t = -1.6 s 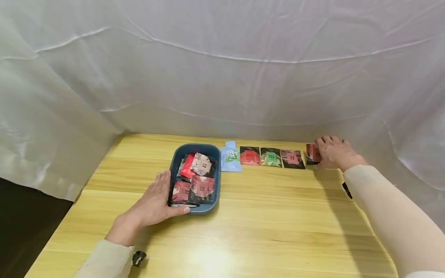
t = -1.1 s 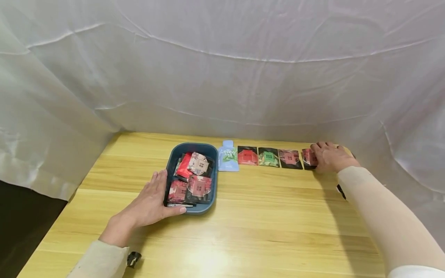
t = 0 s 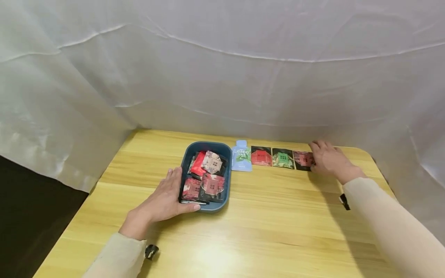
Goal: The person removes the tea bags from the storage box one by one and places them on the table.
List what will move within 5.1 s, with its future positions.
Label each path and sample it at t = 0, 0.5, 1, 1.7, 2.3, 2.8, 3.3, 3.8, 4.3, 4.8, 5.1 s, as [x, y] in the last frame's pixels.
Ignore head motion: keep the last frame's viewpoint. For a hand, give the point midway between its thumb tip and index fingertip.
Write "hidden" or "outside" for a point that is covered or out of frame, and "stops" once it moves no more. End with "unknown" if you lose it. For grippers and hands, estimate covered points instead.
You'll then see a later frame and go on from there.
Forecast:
red and black tea bag: [212, 187] [212, 187] [208, 186] [207, 186] [207, 186] [206, 185] [205, 183] [211, 168] [247, 160] [243, 186] [239, 185]
right hand: [311, 154] [240, 158] [213, 185] [212, 187] [211, 186] [211, 186] [210, 184] [217, 170] [251, 160] [250, 189] [246, 190]

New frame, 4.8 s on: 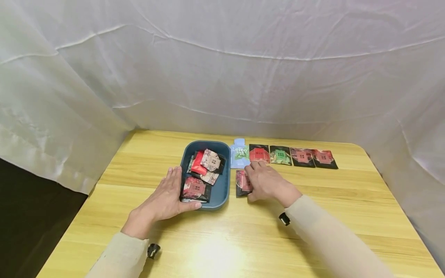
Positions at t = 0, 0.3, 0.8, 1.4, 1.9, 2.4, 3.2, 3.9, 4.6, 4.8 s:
red and black tea bag: [244, 183] [239, 181] [239, 179] [236, 179] stops
beige and black tea bag: [212, 161] [212, 161] [212, 161] [212, 161] [212, 161] [208, 159] [201, 183] [201, 185] [200, 179] [209, 172]
right hand: [249, 186] [246, 188] [245, 187] [242, 182] [227, 166] [212, 168] [209, 182] [208, 186] [209, 183] [218, 177]

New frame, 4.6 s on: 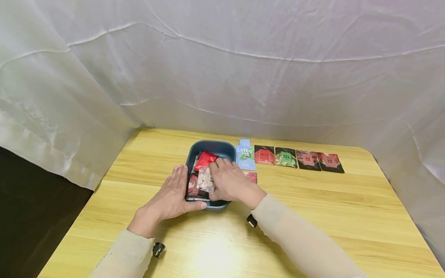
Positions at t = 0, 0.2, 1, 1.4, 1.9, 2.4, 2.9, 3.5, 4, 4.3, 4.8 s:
beige and black tea bag: [206, 179] [215, 172] [268, 173] [269, 180] [266, 182] [266, 182] [271, 184] stops
right hand: [214, 183] [223, 177] [272, 175] [273, 182] [271, 184] [270, 182] [246, 162] [207, 173] [205, 177] [206, 183] [206, 172]

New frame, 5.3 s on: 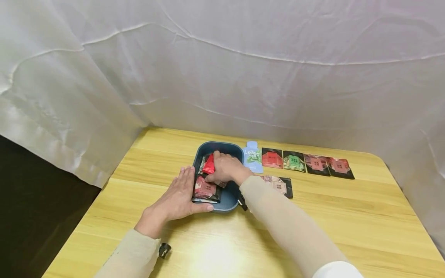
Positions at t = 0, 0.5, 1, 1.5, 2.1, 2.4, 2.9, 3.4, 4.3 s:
shiny red tea packet: [209, 165] [209, 171] [210, 172] [212, 171] [233, 170] [260, 174] [302, 181] [307, 187] [303, 188]
right hand: [211, 169] [213, 172] [215, 175] [215, 169] [235, 172] [261, 176] [302, 182] [306, 188] [299, 183]

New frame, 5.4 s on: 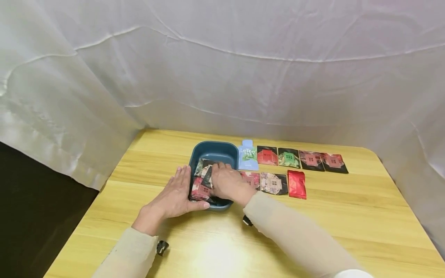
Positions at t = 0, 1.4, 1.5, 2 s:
beige and black tea bag: [209, 177] [207, 176] [208, 173] [233, 170]
right hand: [213, 179] [214, 179] [215, 176] [238, 173]

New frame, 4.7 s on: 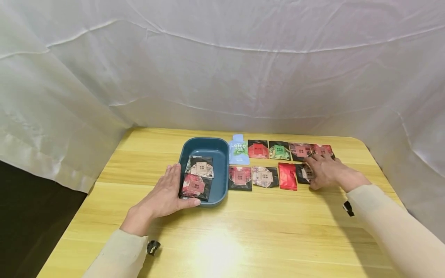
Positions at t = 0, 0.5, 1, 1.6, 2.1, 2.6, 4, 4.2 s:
red and black tea bag: [195, 186] [195, 186] [195, 186] [191, 185] [195, 181] [194, 182] [210, 168] [223, 167]
right hand: [308, 171] [263, 157] [205, 174] [197, 185] [200, 181] [201, 182] [217, 170] [229, 170]

